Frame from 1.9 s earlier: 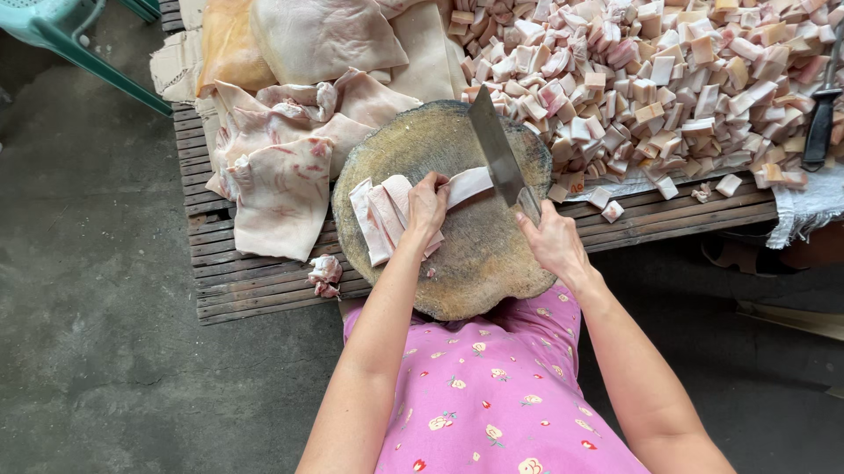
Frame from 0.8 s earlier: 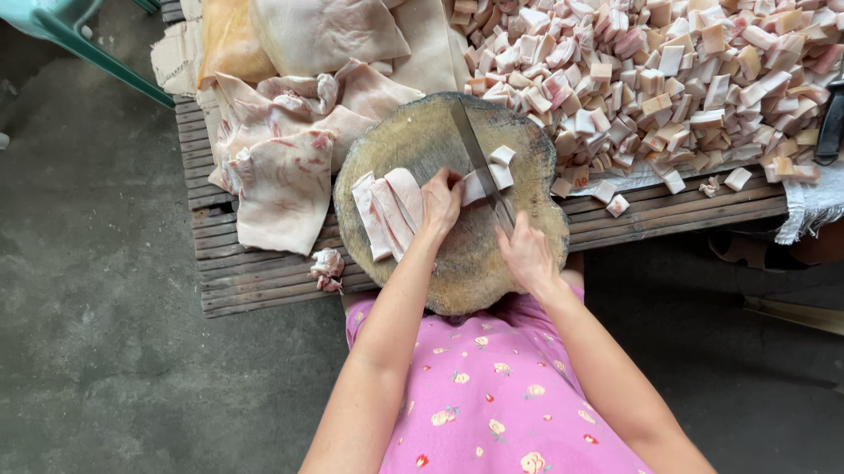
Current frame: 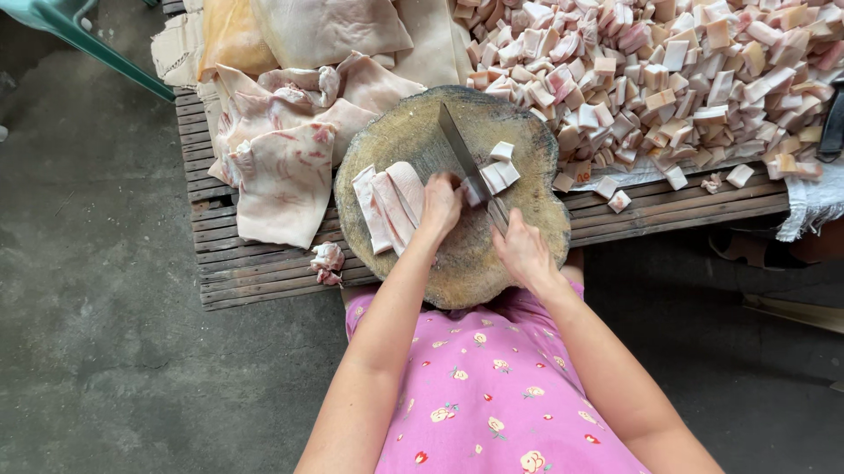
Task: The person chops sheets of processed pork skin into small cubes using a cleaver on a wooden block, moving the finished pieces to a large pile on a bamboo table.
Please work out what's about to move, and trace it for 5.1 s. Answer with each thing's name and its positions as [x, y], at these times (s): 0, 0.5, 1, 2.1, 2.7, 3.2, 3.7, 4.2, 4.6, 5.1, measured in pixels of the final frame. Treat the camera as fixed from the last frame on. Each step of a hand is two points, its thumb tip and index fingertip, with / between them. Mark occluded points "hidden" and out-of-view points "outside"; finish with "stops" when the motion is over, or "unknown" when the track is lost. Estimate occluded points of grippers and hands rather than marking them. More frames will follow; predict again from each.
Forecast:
metal cleaver: [467, 161] [515, 109] [545, 149] [543, 147] [551, 151] [564, 149] [542, 145] [529, 155] [527, 154] [512, 64]
pork skin strip: [409, 191] [409, 191] [409, 191] [409, 191] [409, 191] [409, 191] [424, 204] [430, 206] [479, 168] [476, 170]
handful of pork skin cubes: [498, 171] [484, 168] [495, 173] [496, 168] [496, 160] [555, 29] hidden hidden hidden hidden
left hand: [464, 186]/[459, 180] [455, 169]/[461, 159] [489, 187]/[486, 186] [496, 176]/[472, 169] [517, 173]/[512, 152] [552, 79]/[562, 5] [407, 167]/[400, 149] [437, 168]/[428, 167] [451, 185]/[455, 190] [445, 180]/[437, 161]
right hand: [494, 228]/[512, 224] [520, 196]/[528, 198] [542, 222]/[560, 225] [541, 222]/[559, 219] [545, 223]/[557, 226] [551, 217]/[559, 225] [541, 214]/[560, 213] [536, 227]/[558, 225] [535, 227]/[556, 223] [524, 181]/[539, 181]

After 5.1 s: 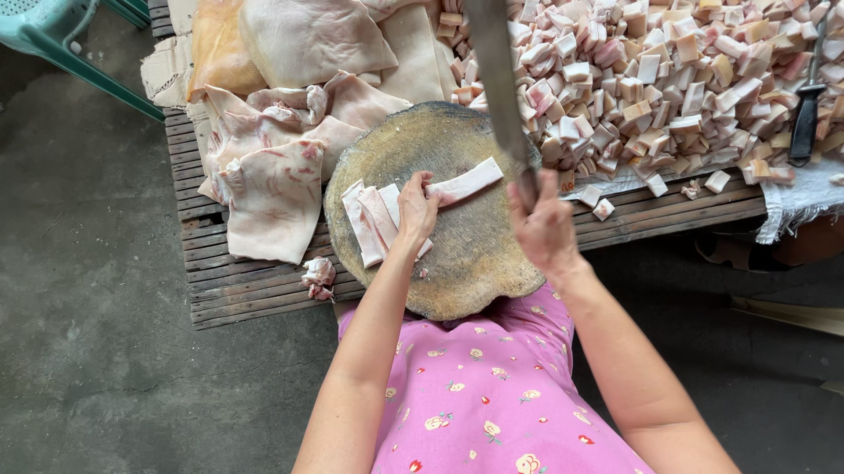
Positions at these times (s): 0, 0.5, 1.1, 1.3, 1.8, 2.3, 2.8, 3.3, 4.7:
metal cleaver: [498, 82] [504, 81] [515, 85] [476, 122] [497, 89] [450, 147] [531, 130] [548, 159] [519, 165]
pork skin strip: [467, 183] [462, 185] [465, 188] [466, 187] [460, 191] [455, 198] hidden hidden hidden
pork skin strip: [393, 203] [393, 203] [393, 203] [393, 203] [393, 203] [393, 203] [393, 203] [393, 203] [468, 180]
handful of pork skin cubes: hidden hidden hidden hidden [474, 149] [474, 149] [468, 159] [511, 60] hidden
left hand: [438, 194]/[429, 175] [443, 192]/[439, 186] [450, 189]/[448, 184] [452, 189]/[448, 186] [447, 187]/[448, 183] [460, 202]/[452, 191] [464, 191]/[454, 139] [525, 74]/[514, 47] [443, 182]/[439, 175]
right hand: [514, 193]/[529, 193] [523, 182]/[537, 178] [522, 192]/[534, 196] [493, 205]/[509, 209] [509, 203]/[524, 200] [475, 207]/[493, 202] [529, 214]/[540, 218] [537, 232]/[549, 236] [533, 235]/[549, 243]

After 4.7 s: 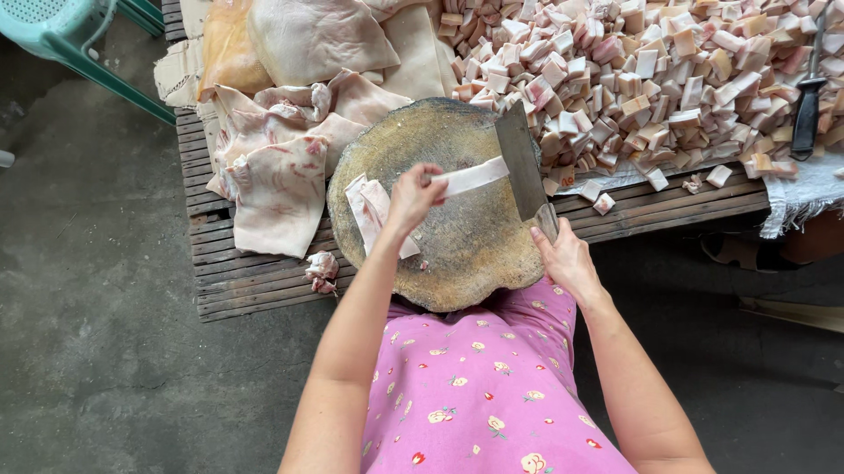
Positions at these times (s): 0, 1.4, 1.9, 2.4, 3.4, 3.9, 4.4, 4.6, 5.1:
metal cleaver: [521, 163] [478, 157] [466, 165] [459, 116] [549, 159] [548, 156] [535, 154] [522, 153] [517, 163]
pork skin strip: [470, 176] [455, 196] [459, 197] [461, 193] hidden hidden hidden hidden hidden
pork skin strip: [380, 205] [380, 205] [380, 205] [380, 205] [380, 205] [380, 205] [380, 205] [400, 226] [467, 174]
handful of pork skin cubes: hidden hidden [487, 172] [487, 172] [484, 163] [577, 8] hidden hidden hidden
left hand: [445, 179]/[441, 173] [441, 194]/[438, 190] [448, 196]/[444, 191] [433, 190]/[434, 186] [508, 186]/[491, 158] [598, 32]/[588, 0] [392, 185]/[379, 165] [391, 203]/[378, 179] [451, 186]/[455, 183]
right hand: [534, 232]/[550, 241] [499, 222]/[512, 229] [488, 225]/[507, 224] [484, 213]/[499, 208] [543, 232]/[554, 238] [543, 229]/[558, 232] [541, 226]/[551, 232] [533, 227]/[548, 233] [529, 236]/[547, 232]

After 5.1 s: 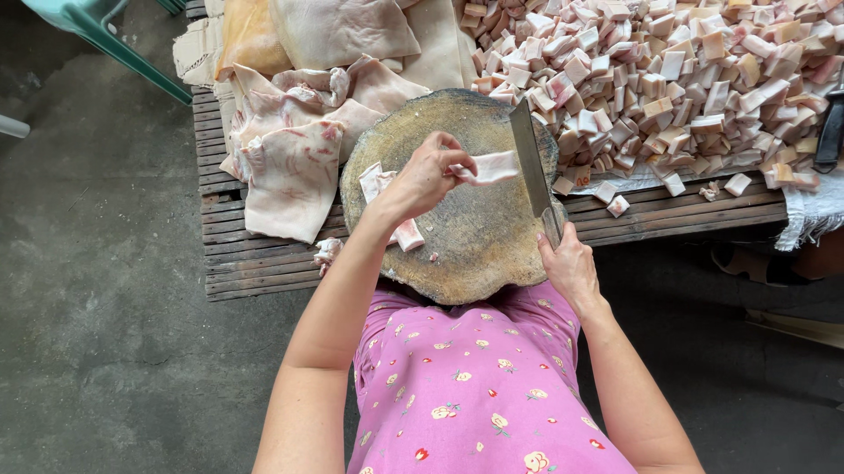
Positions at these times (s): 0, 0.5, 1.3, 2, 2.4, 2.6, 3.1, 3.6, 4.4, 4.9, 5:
metal cleaver: [531, 161] [514, 82] [480, 132] [467, 169] [488, 85] [456, 168] [536, 121] [554, 157] stops
pork skin strip: [484, 169] [473, 184] [468, 186] [462, 195] [459, 191] [456, 194] hidden hidden hidden hidden hidden
handful of pork skin cubes: hidden hidden hidden [489, 174] [489, 174] [489, 174] [489, 174] [506, 159] [509, 164] hidden hidden
left hand: [464, 181]/[468, 178] [448, 200]/[440, 190] [448, 189]/[444, 187] [451, 185]/[447, 184] [444, 186]/[442, 175] [440, 186]/[437, 176] [455, 191]/[450, 170] [498, 164]/[503, 156] [512, 182]/[500, 162] [477, 68]/[481, 63] [419, 136]/[418, 118]
right hand: [540, 235]/[558, 233] [530, 198]/[543, 192] [503, 211]/[516, 212] [491, 232]/[510, 230] [507, 213]/[521, 208] [478, 234]/[497, 229] [537, 209]/[545, 218] [549, 229]/[561, 234] [550, 228]/[559, 236] [553, 225]/[562, 232] [555, 223]/[562, 229]

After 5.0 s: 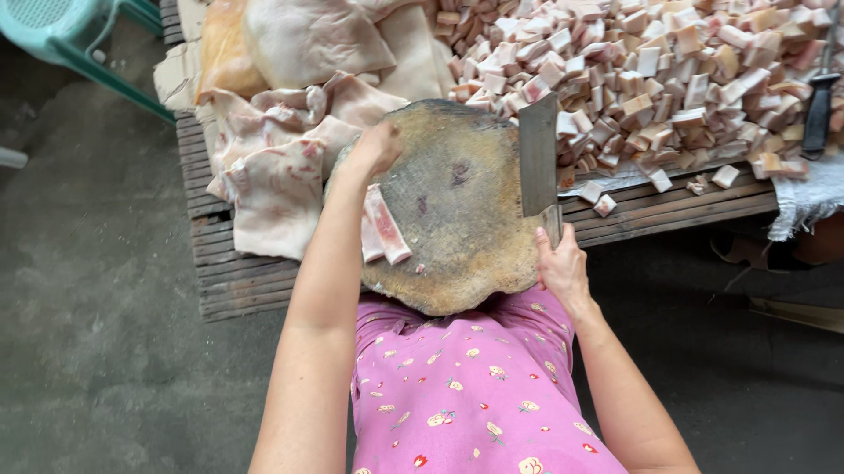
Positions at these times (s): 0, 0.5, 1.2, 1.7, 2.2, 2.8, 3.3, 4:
metal cleaver: [538, 161] [508, 166] [475, 96] [476, 139] [465, 161] [452, 166] [433, 167] [523, 171]
pork skin strip with pink streak: [386, 225] [394, 232] [448, 198] [438, 202] [440, 201] [435, 198] [442, 199] hidden
left hand: [398, 147]/[397, 129] [404, 203]/[403, 196] [422, 208]/[414, 204] [419, 207]/[414, 201] [425, 203]/[421, 197] [426, 199]/[422, 196] [429, 198]/[426, 193] [415, 118]/[415, 104]
right hand: [538, 228]/[547, 232] [525, 241]/[542, 241] [502, 211]/[519, 204] [501, 213]/[515, 211] [491, 226]/[506, 232] [480, 240]/[496, 240] [461, 235]/[476, 228] [532, 234]/[539, 243]

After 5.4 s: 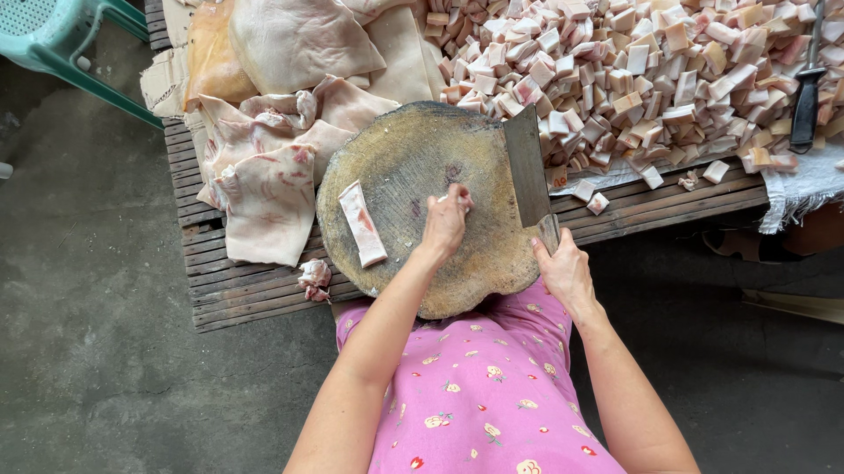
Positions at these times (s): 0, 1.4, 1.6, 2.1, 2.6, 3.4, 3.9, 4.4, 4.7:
metal cleaver: [527, 171] [528, 166] [517, 167] [493, 169] [475, 170] [451, 107] [453, 156] [439, 180] [436, 116]
pork skin strip: [361, 224] hidden [364, 232] [369, 235] [425, 203] [414, 211] stops
left hand: [461, 195]/[468, 203] [441, 93]/[443, 71] [369, 188]/[361, 178] [386, 202]/[376, 192] [405, 207]/[398, 200] [401, 212]/[398, 209] [402, 210]/[399, 207] [407, 209]/[406, 206] [410, 211]/[411, 203]
right hand: [533, 239]/[548, 243] [534, 238]/[550, 237] [527, 233]/[545, 234] [507, 237]/[527, 233] [497, 232]/[513, 237] [483, 205]/[498, 207] [484, 227]/[498, 230] [474, 245]/[488, 245] [469, 227]/[484, 222]

